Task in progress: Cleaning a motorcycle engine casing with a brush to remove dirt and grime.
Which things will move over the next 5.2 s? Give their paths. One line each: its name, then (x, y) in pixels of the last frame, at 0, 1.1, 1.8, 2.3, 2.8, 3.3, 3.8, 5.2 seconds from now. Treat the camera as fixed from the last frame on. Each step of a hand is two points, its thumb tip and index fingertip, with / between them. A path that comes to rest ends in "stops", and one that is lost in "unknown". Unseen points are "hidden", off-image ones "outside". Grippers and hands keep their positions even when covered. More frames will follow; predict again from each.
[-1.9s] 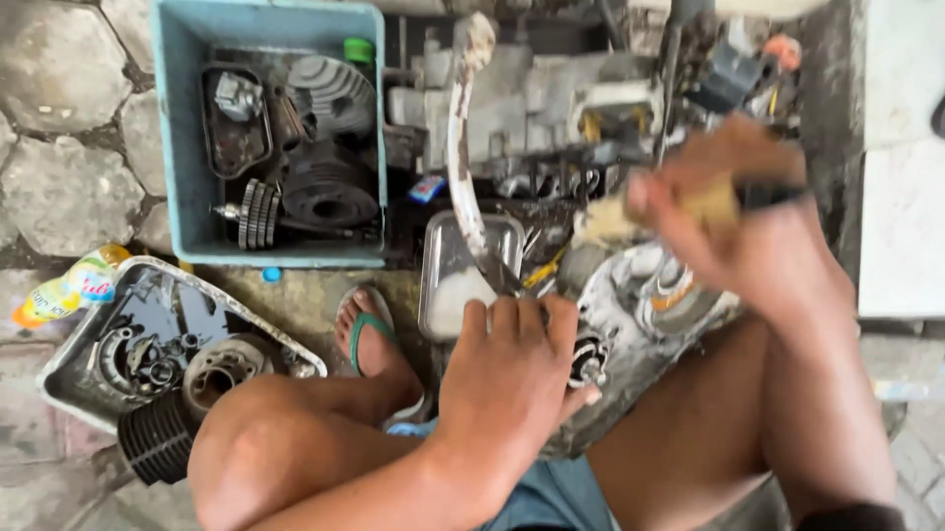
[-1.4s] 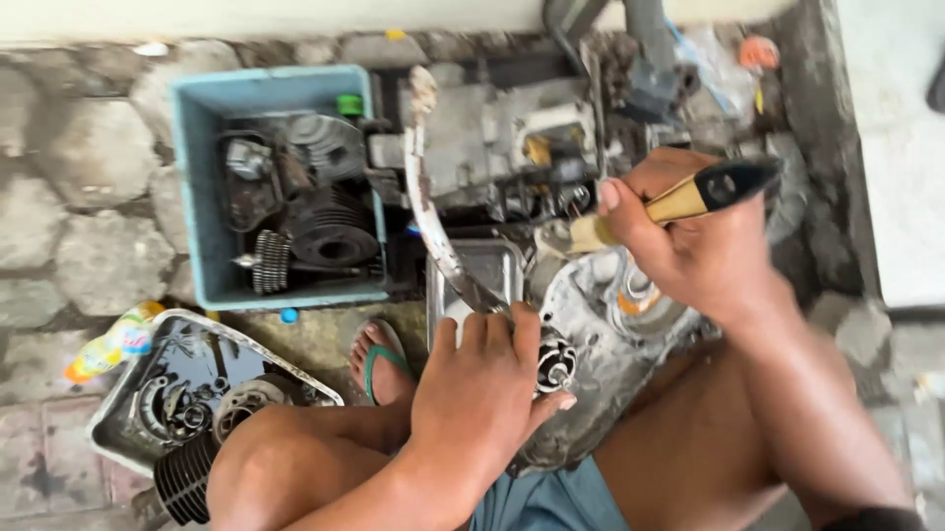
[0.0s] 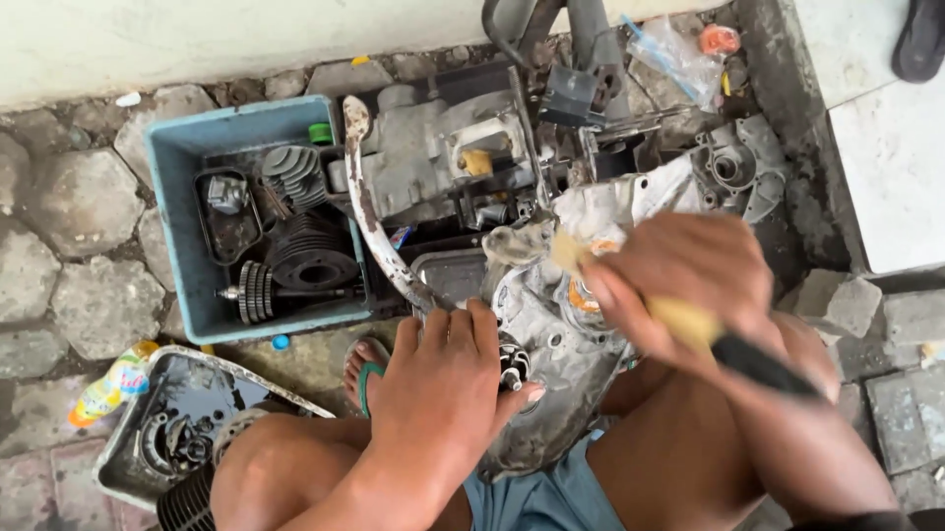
paintbrush with yellow and black handle: (672, 317) (698, 340) (659, 252) (670, 246) (690, 260) (768, 223) (792, 220) (781, 229)
silver engine casing with orange ring and kick lever: (564, 317) (564, 308) (566, 312) (566, 310) (568, 308) (567, 306) (557, 313) (544, 318)
left hand: (539, 390)/(472, 307) (531, 403)/(466, 330) (528, 405)/(463, 333) (531, 409)/(463, 334) (530, 406)/(464, 323) (520, 405)/(459, 336) (504, 414)/(440, 354) (500, 402)/(421, 331)
right hand: (580, 267)/(626, 305) (609, 289)/(644, 321) (616, 241)/(611, 219) (629, 228)/(636, 230) (652, 248)/(642, 238) (729, 206)/(710, 209) (747, 204)/(734, 237) (772, 206)/(747, 220)

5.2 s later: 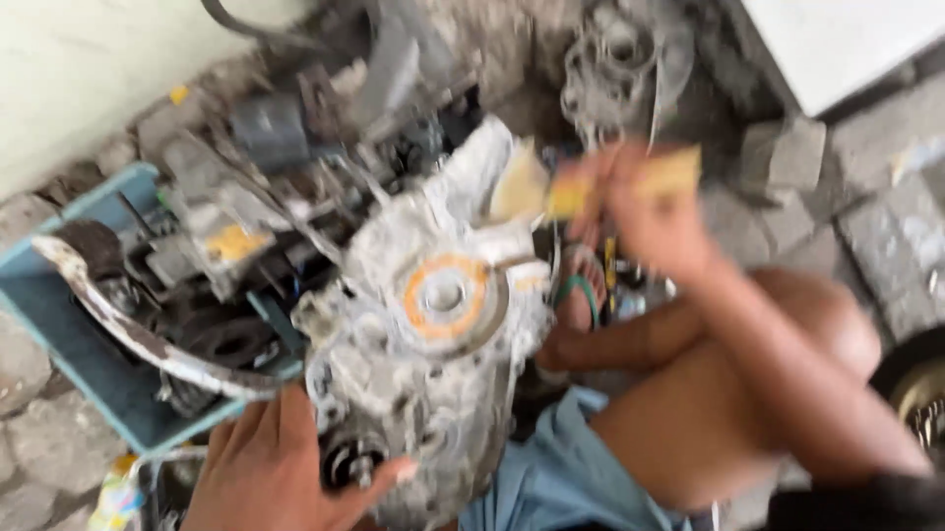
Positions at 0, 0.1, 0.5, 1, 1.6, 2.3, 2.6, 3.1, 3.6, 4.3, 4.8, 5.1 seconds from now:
paintbrush with yellow and black handle: (628, 180) (650, 162) (637, 165) (638, 89) (638, 125) (573, 135) (554, 202) (500, 373) (499, 370) (547, 350) (545, 293) (550, 378)
silver engine casing with orange ring and kick lever: (436, 347) (438, 346) (436, 345) (434, 340) (436, 344) (434, 345) (434, 348) (420, 362) stops
left hand: (405, 463)/(304, 418) (405, 457)/(303, 395) (360, 418)/(307, 368) (372, 421)/(314, 353) (416, 451)/(311, 352) (421, 448)/(320, 351) (419, 448)/(317, 356) (411, 452)/(304, 376) (408, 458)/(304, 378) (415, 462)/(308, 381) (412, 471)/(306, 386) (414, 471)/(313, 383)
right hand: (611, 156)/(590, 182) (610, 158)/(576, 169) (598, 161)/(566, 172) (613, 87)/(568, 135) (599, 108)/(578, 132) (521, 117)/(504, 120) (497, 177)/(485, 177) (454, 381)/(451, 372) (448, 365)/(430, 348) (471, 342)/(471, 322) (485, 309)/(522, 315) (494, 331)/(501, 323)

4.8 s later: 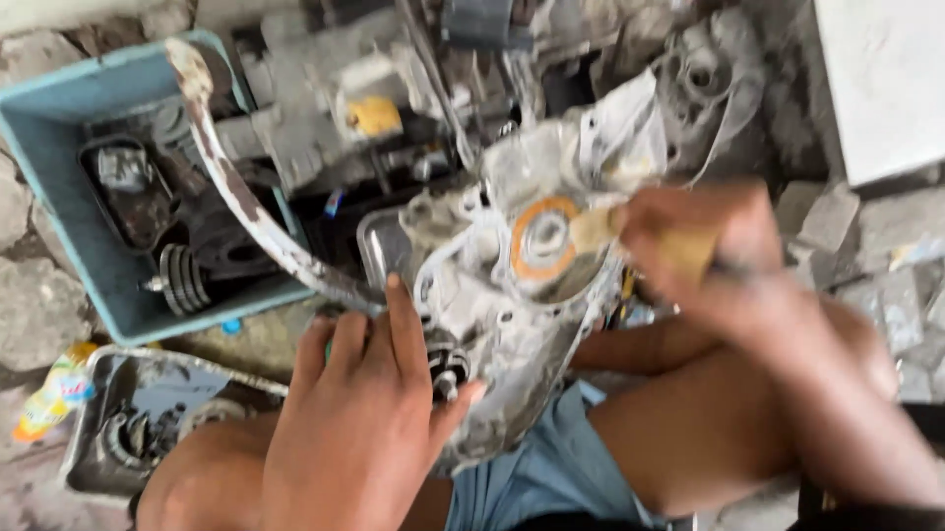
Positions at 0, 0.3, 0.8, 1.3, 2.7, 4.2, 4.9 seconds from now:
paintbrush with yellow and black handle: (672, 246) (654, 330) (635, 354) (660, 334) (710, 257) (761, 279) (726, 367)
silver engine casing with orange ring and kick lever: (515, 286) (519, 286) (520, 281) (518, 290) (520, 287) (494, 295) (523, 273)
left hand: (477, 393)/(396, 279) (478, 394)/(401, 279) (481, 393)/(397, 278) (483, 384)/(389, 270) (479, 387)/(396, 276) (438, 396)/(364, 290) (477, 370)/(380, 259)
right hand: (601, 250)/(635, 265) (608, 272)/(609, 268) (577, 338)/(596, 328) (591, 286)/(592, 289) (666, 217)/(661, 223) (704, 237)/(698, 263) (680, 318)/(677, 321)

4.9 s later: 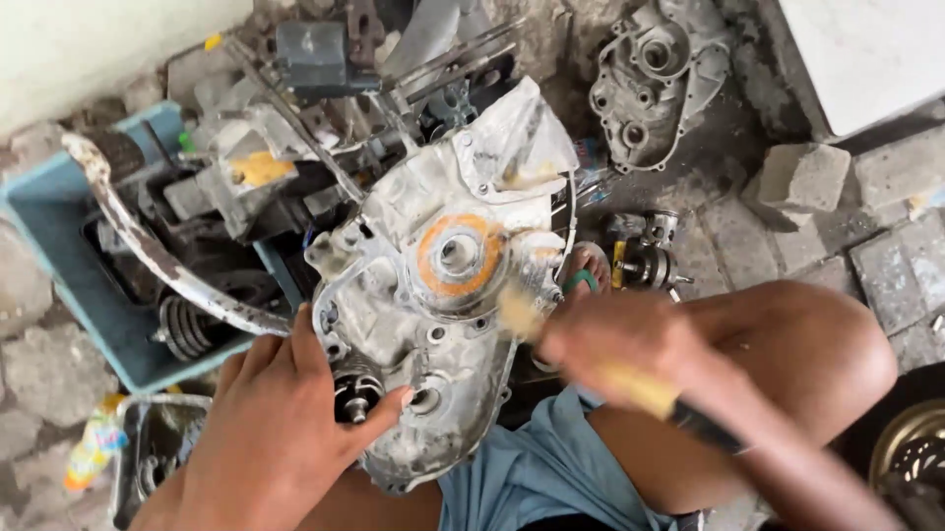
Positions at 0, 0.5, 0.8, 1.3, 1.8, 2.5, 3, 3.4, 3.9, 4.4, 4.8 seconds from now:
paintbrush with yellow and black handle: (620, 376) (612, 364) (608, 368) (609, 379) (581, 425) (618, 345) (614, 331) (631, 317) (615, 343) (604, 329) (627, 289)
left hand: (401, 402)/(299, 309) (394, 385)/(291, 328) (392, 383)/(296, 343) (389, 387)/(281, 315) (389, 392)/(290, 330) (386, 399)/(281, 313) (390, 396)/(289, 329) (391, 395)/(293, 347) (385, 396)/(288, 349) (385, 393)/(285, 335) (390, 395)/(288, 323)
right hand: (572, 331)/(572, 334) (578, 327)/(564, 326) (576, 334)/(567, 339) (568, 348)/(557, 352) (549, 385)/(542, 381) (594, 311)/(589, 330) (615, 297)/(592, 306) (602, 288)/(587, 306) (616, 309)/(597, 310) (570, 313)/(562, 320) (586, 283)/(572, 293)

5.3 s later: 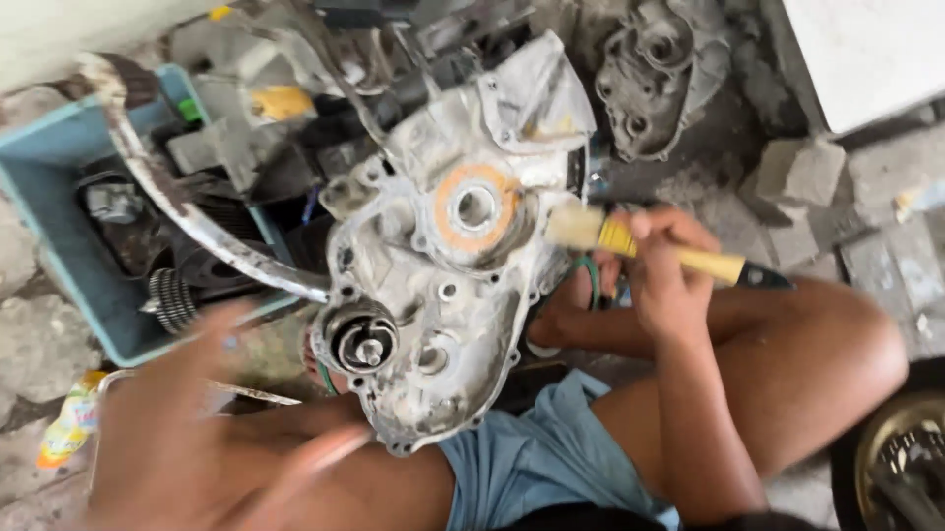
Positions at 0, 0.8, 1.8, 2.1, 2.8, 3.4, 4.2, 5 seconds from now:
paintbrush with yellow and black handle: (667, 252) (676, 236) (546, 439) (526, 451) (506, 419) (509, 408) (554, 362) (466, 305)
left hand: (339, 411)/(282, 331) (390, 401)/(329, 291) (400, 409)/(319, 299) (392, 418)/(315, 308) (347, 424)/(310, 336) (354, 417)/(315, 329) (374, 429)/(331, 334) (347, 424)/(323, 331)
right hand: (639, 217)/(618, 230) (636, 220)/(619, 251) (518, 405)/(515, 399) (489, 422)/(498, 422) (442, 393)/(439, 387) (458, 367)/(473, 347) (498, 327)/(502, 316) (412, 291)/(429, 288)

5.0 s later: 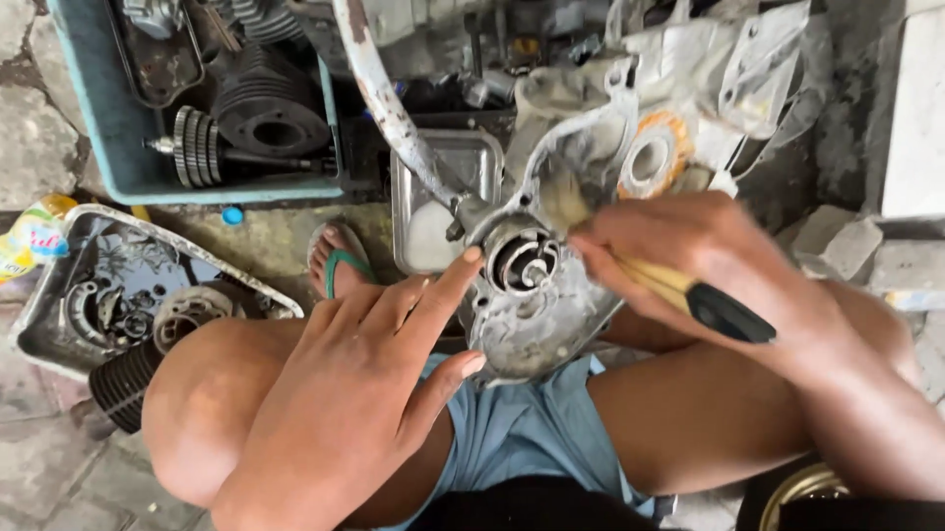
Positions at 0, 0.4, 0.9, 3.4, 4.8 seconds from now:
paintbrush with yellow and black handle: (657, 279) (700, 274) (701, 246) (487, 182) (521, 138)
silver engine casing with orange ring and kick lever: (602, 209) (601, 203) (610, 203) (597, 231) (583, 201)
left hand: (476, 365)/(474, 258) (483, 359)/(476, 255) (482, 356)/(482, 258) (500, 382)/(458, 262) (501, 404)/(465, 272)
right hand: (602, 246)/(602, 249) (594, 166)/(632, 204) (632, 224)/(650, 234) (426, 168)/(486, 199) (472, 130)/(532, 161)

